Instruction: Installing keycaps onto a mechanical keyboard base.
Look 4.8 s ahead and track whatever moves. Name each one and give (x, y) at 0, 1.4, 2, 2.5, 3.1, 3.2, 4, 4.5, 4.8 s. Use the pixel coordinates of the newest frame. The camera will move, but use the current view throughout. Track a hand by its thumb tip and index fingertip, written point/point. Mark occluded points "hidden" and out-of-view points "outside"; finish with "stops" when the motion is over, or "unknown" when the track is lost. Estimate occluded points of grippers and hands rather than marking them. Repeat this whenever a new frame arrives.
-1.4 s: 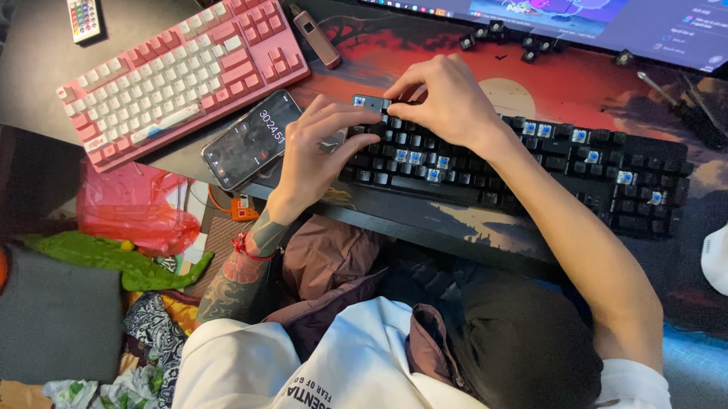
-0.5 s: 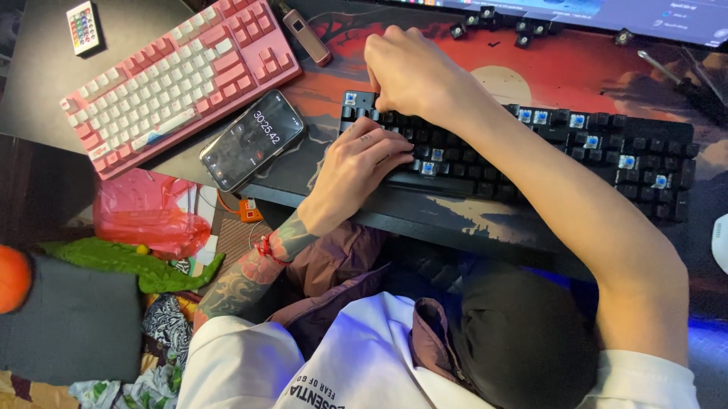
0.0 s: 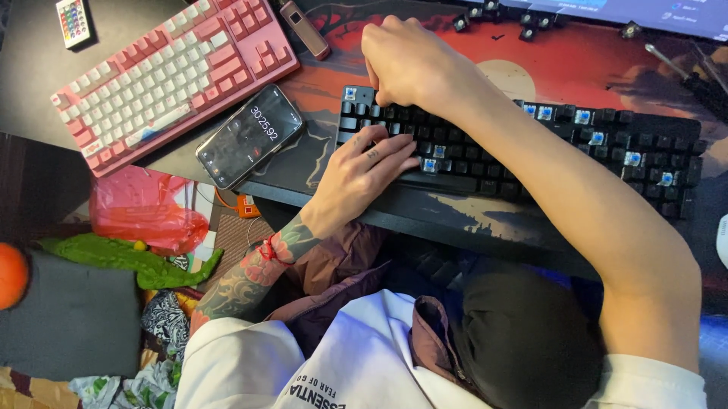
black keycap: (377, 98) (375, 97) (423, 133) (414, 133) (435, 141) (436, 144) (443, 151) stops
black keycap: (461, 23) (461, 23) (461, 23) (461, 23) (461, 23) (461, 23) (460, 34) (439, 119) (423, 141)
black keycap: (630, 30) (630, 30) (630, 30) (630, 30) (630, 30) (630, 30) (630, 32) (583, 47) (500, 141)
left hand: (415, 163)/(415, 142) (413, 160)/(415, 141) (421, 172)/(413, 148) (419, 168)/(409, 149) (421, 169)/(410, 146) (425, 169)/(414, 145) (468, 42)/(474, 27) (432, 134)/(441, 110) (418, 149)/(437, 126)
right hand: (390, 100)/(383, 89) (380, 96)/(377, 74) (435, 157)/(438, 145) (436, 140)/(438, 142) (437, 151)/(444, 148) (437, 151)/(442, 150) (610, 33)/(632, 20) (568, 61)/(582, 39) (491, 152)/(495, 132)

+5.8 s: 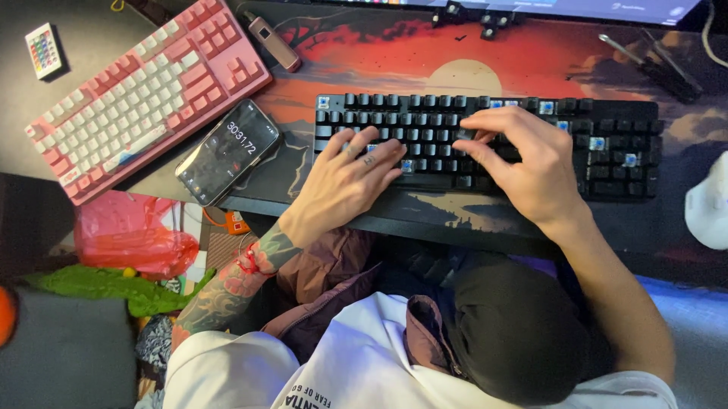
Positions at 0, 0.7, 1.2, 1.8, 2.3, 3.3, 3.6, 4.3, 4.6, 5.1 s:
black keycap: (464, 134) (654, 154) (648, 159) (653, 156) (659, 154) stops
black keycap: (488, 33) (488, 33) (500, 32) (522, 114) (500, 151) (557, 104) stops
black keycap: (487, 20) (487, 20) (487, 20) (487, 20) (487, 20) (487, 20) (487, 20) (486, 26) (491, 31) (501, 86)
black keycap: (503, 22) (503, 22) (503, 22) (503, 22) (503, 22) (503, 22) (503, 22) (506, 25) (545, 69) (592, 107)
left hand: (402, 171)/(403, 149) (441, 90)/(449, 70) (476, 42)/(506, 23) (508, 120)/(529, 104) (499, 136)/(510, 148) (454, 35)/outside (438, 18)/(470, 6) (490, 35)/(487, 15) (482, 42)/(497, 23) (499, 102)/(496, 78)
right hand: (454, 144)/(467, 124) (645, 161)/(655, 140) (636, 167)/(642, 162) (534, 141)/(564, 112) (506, 158)/(518, 137) (549, 112)/(557, 94) (545, 113)/(555, 97) (496, 34)/(508, 14) (529, 82)/(545, 60) (593, 111)/(603, 107)

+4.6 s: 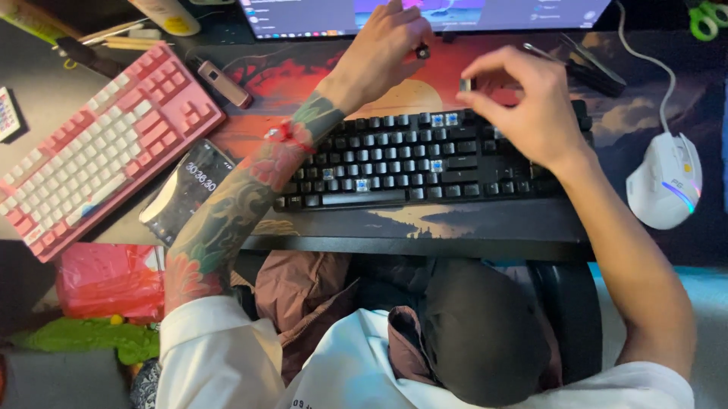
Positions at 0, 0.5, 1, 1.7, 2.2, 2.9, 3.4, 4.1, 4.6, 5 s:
black keycap: (422, 52) (429, 110) (428, 167) (410, 173) (417, 172) (421, 154) (428, 147) (437, 160) (428, 156) (428, 156)
black keycap: (468, 84) (514, 116) (500, 169) (501, 163) (493, 144) (502, 129) (504, 130) (504, 130) (504, 130) hidden
black keycap: hidden (401, 49) (401, 49) (401, 49) (401, 49) (401, 49) (401, 49) (401, 49) (411, 51) (418, 53)
left hand: (418, 62)/(427, 44) (428, 120)/(419, 98) (419, 170)/(428, 155) (412, 181)/(421, 165) (419, 182)/(425, 163) (421, 160)/(424, 141) (424, 150)/(434, 137) (432, 164)/(437, 161) (397, 50)/(412, 28) (424, 57)/(430, 45)
right hand: (456, 97)/(465, 77) (514, 118)/(521, 114) (493, 179)/(493, 158) (492, 181)/(504, 153) (493, 154)/(494, 133) (498, 132)/(501, 120) (501, 142)/(503, 125) (440, 175)/(444, 167) (440, 178)/(439, 170) (445, 169)/(443, 154)

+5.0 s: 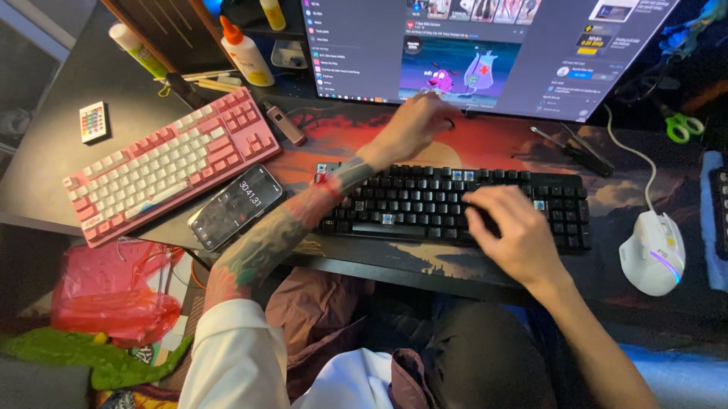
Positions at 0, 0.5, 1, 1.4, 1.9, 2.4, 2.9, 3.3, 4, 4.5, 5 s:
black keycap: (448, 123) (460, 188) (455, 187) (473, 171) (468, 169) (457, 168) (451, 171) stops
black keycap: (413, 120) (413, 120) (413, 120) (413, 120) (413, 118) (414, 117) (413, 118) (407, 139) (338, 151) (320, 162) (317, 163)
black keycap: (425, 115) (425, 115) (425, 115) (425, 115) (425, 115) (425, 115) (425, 115) (425, 119) (480, 168) (467, 174) (445, 195)
left hand: (452, 126)/(458, 119) (458, 192)/(476, 138) (447, 195)/(462, 164) (460, 174)/(466, 168) (428, 126)/(439, 102) (392, 119)/(418, 106) (409, 122)/(420, 107) (404, 140)/(420, 129) (342, 160)/(343, 144) (320, 164)/(325, 155) (318, 166)/(318, 156)
right hand: (465, 210)/(464, 198) (458, 196)/(472, 168) (461, 198)/(460, 186) (474, 174)/(474, 162) (469, 177)/(464, 164) (458, 177)/(454, 165) (444, 157)/(445, 143) (423, 120)/(418, 112) (479, 173)/(474, 161) (469, 180)/(463, 165) (441, 207)/(442, 190)

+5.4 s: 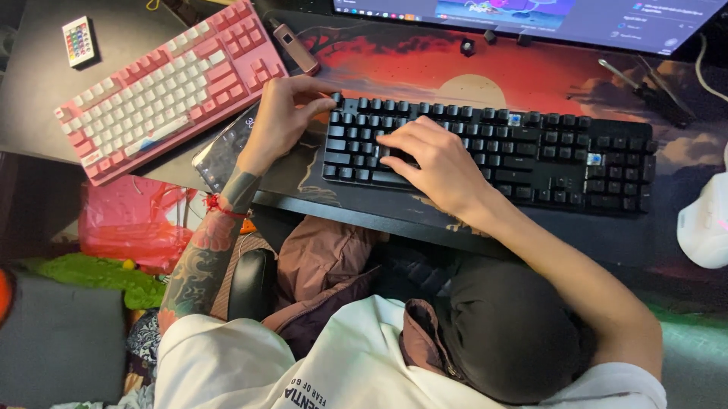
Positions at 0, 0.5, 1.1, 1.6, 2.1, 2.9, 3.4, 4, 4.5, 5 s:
black keycap: (490, 36) (490, 36) (490, 36) (490, 36) (490, 36) (498, 37) (507, 52) (421, 155) (414, 164) (411, 159)
black keycap: (468, 47) (468, 47) (468, 47) (460, 64) (455, 136) (525, 114) stops
black keycap: (524, 40) (524, 40) (524, 40) (524, 40) (524, 40) (524, 40) (524, 40) (520, 78) (470, 161) (555, 123)
left hand: (338, 103)/(339, 93) (337, 102)/(338, 94) (341, 104)/(340, 97) (353, 107)/(361, 85) (443, 140)/(453, 127) (479, 61)/(498, 25) (507, 60)/(502, 52) (419, 169)/(426, 145) (409, 173)/(426, 158) (412, 165)/(422, 161)
right hand: (385, 162)/(379, 138) (378, 155)/(378, 148) (380, 165)/(378, 148) (460, 75)/(454, 58) (455, 145)/(454, 122) (523, 124)/(518, 105) (517, 122)/(516, 113) (517, 89)/(520, 68) (469, 178)/(476, 153) (547, 128)/(557, 113)

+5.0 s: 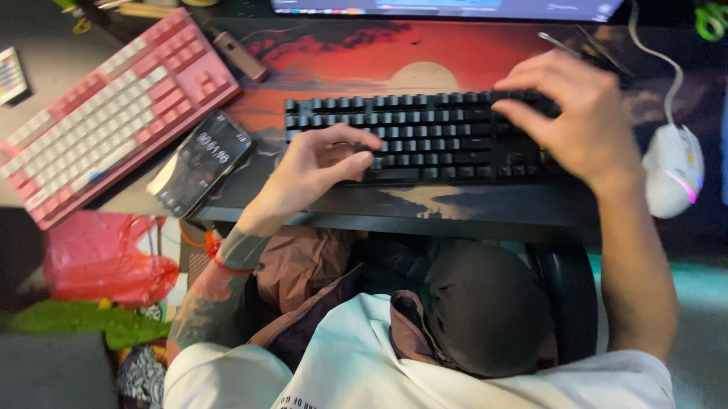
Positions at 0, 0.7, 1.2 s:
black keycap: (500, 97) (551, 125) (552, 126)
left hand: (369, 156)/(379, 151) (377, 162)/(378, 155) (379, 170)/(379, 157)
right hand: (494, 103)/(500, 86) (550, 124)/(555, 117) (545, 132)/(552, 129)

